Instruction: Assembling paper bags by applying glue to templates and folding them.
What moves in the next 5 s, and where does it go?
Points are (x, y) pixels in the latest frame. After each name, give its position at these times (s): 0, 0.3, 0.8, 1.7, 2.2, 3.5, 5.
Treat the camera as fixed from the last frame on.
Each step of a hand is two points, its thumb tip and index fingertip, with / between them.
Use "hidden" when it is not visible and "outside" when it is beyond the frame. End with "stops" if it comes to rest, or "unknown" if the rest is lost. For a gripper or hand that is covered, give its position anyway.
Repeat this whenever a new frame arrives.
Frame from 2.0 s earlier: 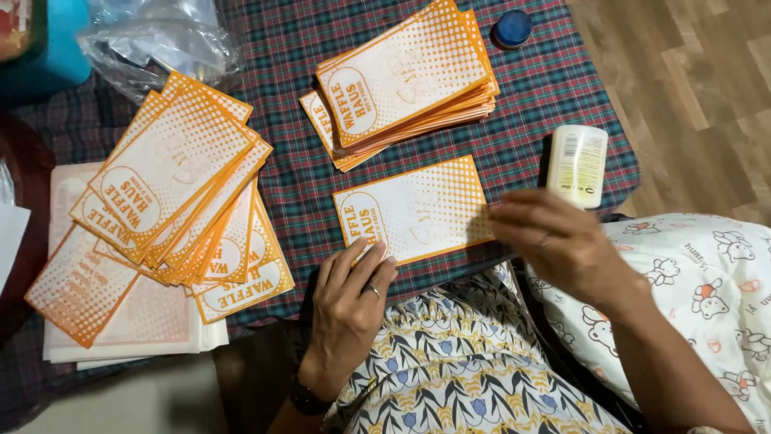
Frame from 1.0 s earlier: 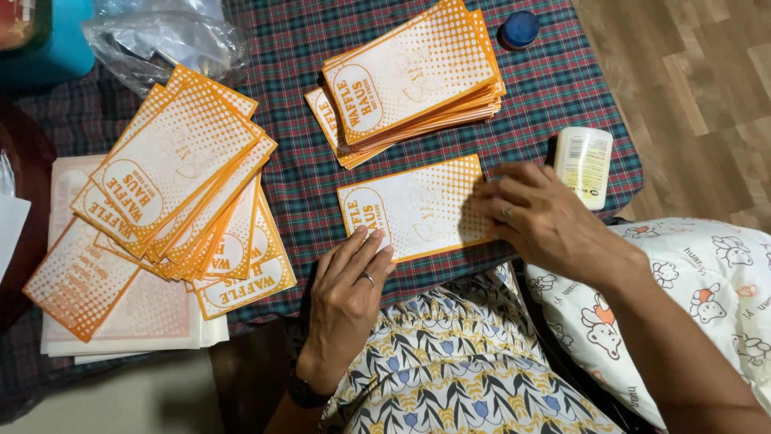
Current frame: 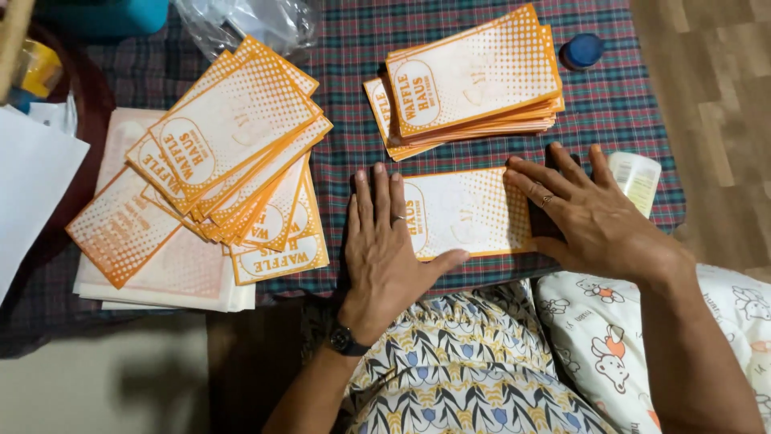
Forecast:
white glue bottle with red nozzle: (635, 187) (635, 187) (635, 187) (635, 187) (635, 187) (636, 204) (624, 254)
orange and white Waffle Haus paper bag: (455, 215) (453, 212) (428, 271) (232, 139) stops
orange and white Waffle Haus paper bag: (475, 71) (475, 71) (483, 120) (456, 218) (460, 220) (448, 224) (451, 220)
left hand: (469, 253)/(393, 172) (485, 271)/(387, 165) (385, 273)/(430, 254) (457, 276)/(447, 241) (429, 236)/(428, 232) (495, 231)/(456, 244) (509, 283)/(487, 175)
right hand: (529, 241)/(505, 170) (518, 192)/(516, 155) (521, 140)/(504, 145) (557, 236)/(528, 210) (576, 232)/(551, 242) (627, 196)/(636, 178) (609, 275)/(638, 231)

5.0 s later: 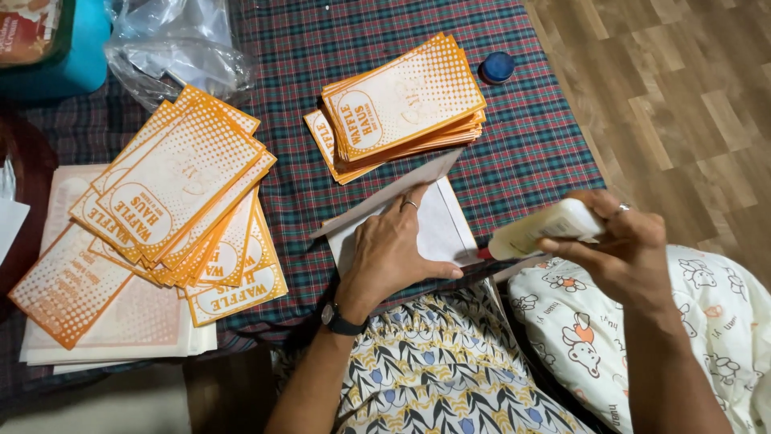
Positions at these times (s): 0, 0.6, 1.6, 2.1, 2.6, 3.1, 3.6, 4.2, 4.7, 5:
white glue bottle with red nozzle: (545, 230) (533, 232) (537, 190) (554, 192) stops
orange and white Waffle Haus paper bag: (398, 223) (396, 224) (386, 227) (389, 227) (389, 227) (389, 226) (387, 227) (390, 225) (386, 221) (383, 231)
left hand: (460, 275)/(426, 177) (437, 258)/(421, 226) (421, 223)/(383, 241) (388, 293)/(387, 293) (355, 279)/(364, 270) (358, 279)/(363, 271) (389, 252)/(374, 253) (403, 261)/(333, 190) (415, 277)/(335, 191) (411, 296)/(365, 229)
right hand: (543, 252)/(560, 209) (530, 256)/(553, 215) (545, 201)/(576, 149) (566, 165)/(591, 142) (452, 250)/(439, 250) (449, 249)/(439, 244) (451, 249)/(423, 182) (454, 248)/(423, 180) (461, 173)/(452, 143) (402, 161)/(385, 122)

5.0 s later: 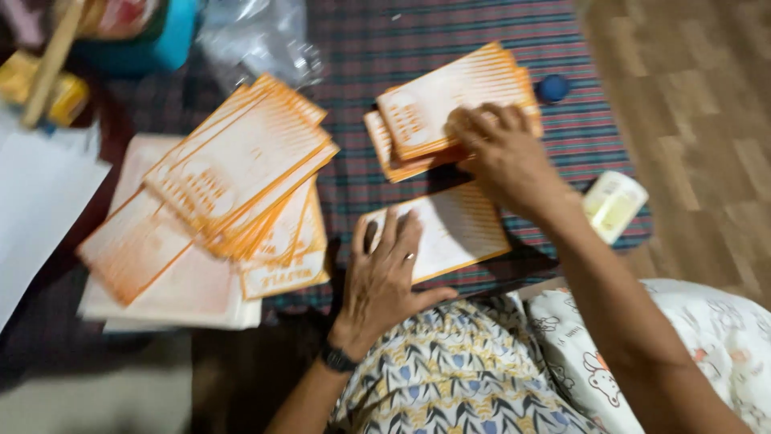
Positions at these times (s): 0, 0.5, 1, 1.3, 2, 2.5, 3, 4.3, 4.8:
white glue bottle with red nozzle: (612, 209) (612, 209) (612, 209) (612, 209) (612, 209) (607, 210) (646, 197) (588, 203) (575, 174)
orange and white Waffle Haus paper bag: (436, 233) (435, 239) (244, 144) (265, 167) stops
orange and white Waffle Haus paper bag: (455, 100) (472, 111) (495, 162) (472, 225) (480, 220) (475, 217) (474, 226) (452, 214) (460, 212)
left hand: (459, 297)/(420, 229) (407, 288)/(427, 255) (224, 190)/(240, 167) (307, 198)/(289, 179) (463, 275)/(461, 251) (461, 266)/(460, 254) (464, 254)/(456, 251) (486, 231)/(476, 196) (506, 247)/(479, 195)
right hand: (458, 169)/(448, 130) (479, 142)/(463, 144) (480, 182)/(482, 182) (462, 275)/(465, 250) (481, 258)/(479, 240) (597, 210)/(643, 186) (649, 207)/(679, 197) (575, 222)/(603, 191) (561, 185)/(588, 166)

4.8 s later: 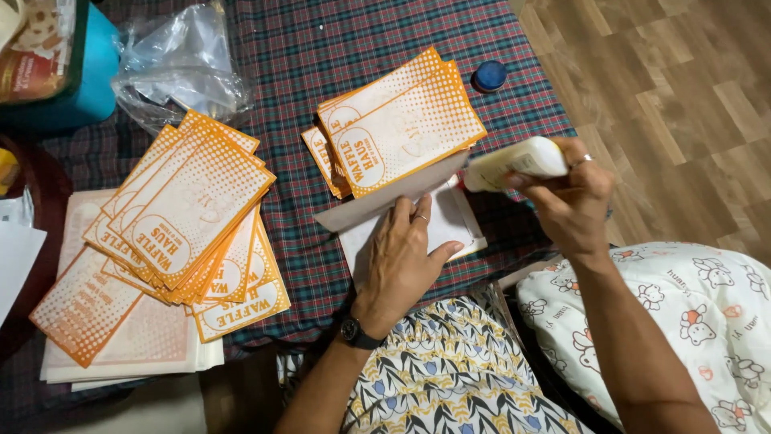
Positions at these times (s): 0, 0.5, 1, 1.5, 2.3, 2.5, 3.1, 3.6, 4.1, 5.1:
white glue bottle with red nozzle: (514, 165) (553, 216) (545, 223) (432, 262) (527, 195) (522, 190) stops
orange and white Waffle Haus paper bag: (406, 221) (408, 221) (406, 223) (398, 207) (401, 235) stops
left hand: (459, 249)/(425, 200) (469, 262)/(429, 196) (449, 259)/(428, 199) (410, 229)/(426, 214) (406, 301)/(407, 316) (386, 292)/(379, 285) (376, 288)/(372, 279) (374, 286)/(371, 279) (376, 286)/(369, 283) (396, 252)/(341, 210)
right hand: (505, 176)/(529, 153) (555, 232)/(564, 195) (543, 243)/(562, 211) (440, 274)/(450, 243) (535, 173)/(553, 147) (525, 188)/(526, 204) (465, 268)/(456, 256) (456, 268)/(449, 257) (466, 260)/(442, 193) (468, 255)/(436, 190)

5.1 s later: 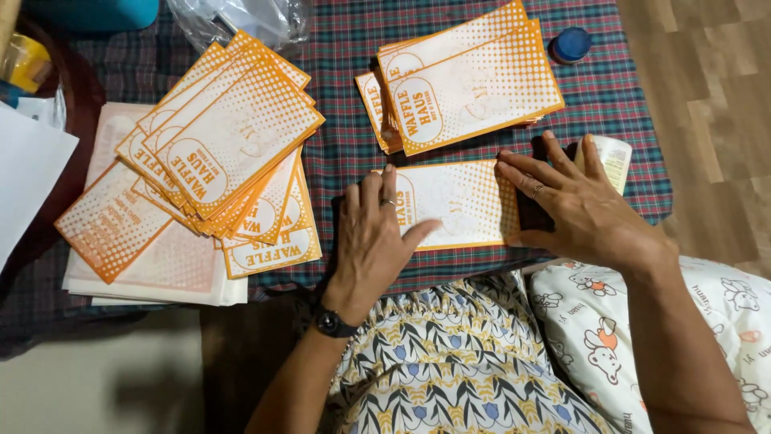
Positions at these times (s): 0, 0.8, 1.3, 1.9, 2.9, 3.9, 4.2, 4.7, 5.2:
white glue bottle with red nozzle: (605, 169) (605, 169) (605, 169) (605, 169) (605, 169) (604, 182) (602, 184) (599, 165) (577, 149)
orange and white Waffle Haus paper bag: (447, 206) (445, 211) (242, 127) (235, 125) stops
orange and white Waffle Haus paper bag: (476, 88) (476, 88) (470, 88) (446, 205) (452, 206) (456, 202) (447, 196) (444, 200) (446, 185)
left hand: (441, 222)/(390, 167) (441, 278)/(435, 221) (176, 133)/(163, 121) (448, 261)/(438, 227) (443, 203)/(429, 210) (477, 223)/(471, 198) (471, 224)/(460, 184) (486, 221)/(455, 212) (497, 237)/(474, 157)
right hand: (515, 237)/(496, 162) (521, 240)/(518, 216) (497, 126)/(482, 95) (554, 207)/(534, 183) (546, 236)/(507, 221) (598, 186)/(632, 147) (590, 189)/(647, 143) (589, 186)/(626, 158) (565, 161)/(611, 139)

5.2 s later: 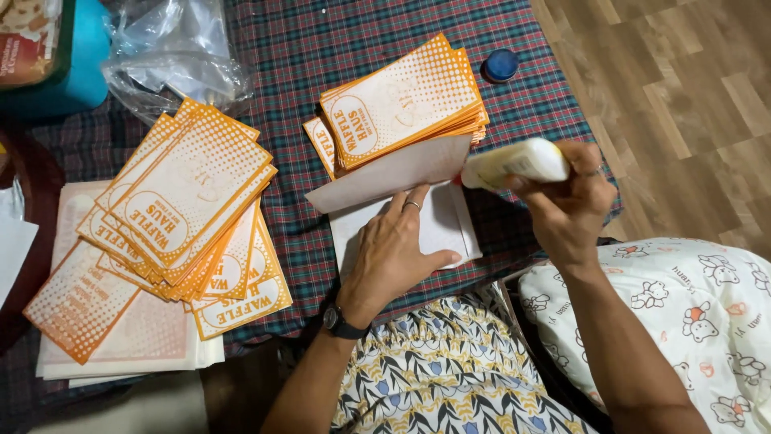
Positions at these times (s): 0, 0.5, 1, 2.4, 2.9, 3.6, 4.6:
white glue bottle with red nozzle: (514, 165) (539, 219) (549, 226) (551, 194) stops
orange and white Waffle Haus paper bag: (400, 215) (403, 215) (404, 219) (403, 233) (401, 235) (401, 232) (407, 238)
left hand: (457, 258)/(424, 183) (468, 281)/(428, 180) (453, 255)/(428, 186) (399, 320)/(398, 313) (365, 297)/(361, 282) (363, 291)/(360, 280) (340, 298)/(345, 293)
right hand: (510, 175)/(547, 149) (542, 235)/(560, 222) (549, 247)/(568, 216) (559, 176)/(583, 156) (478, 266)/(468, 256) (471, 267)/(460, 253) (481, 260)/(448, 192)

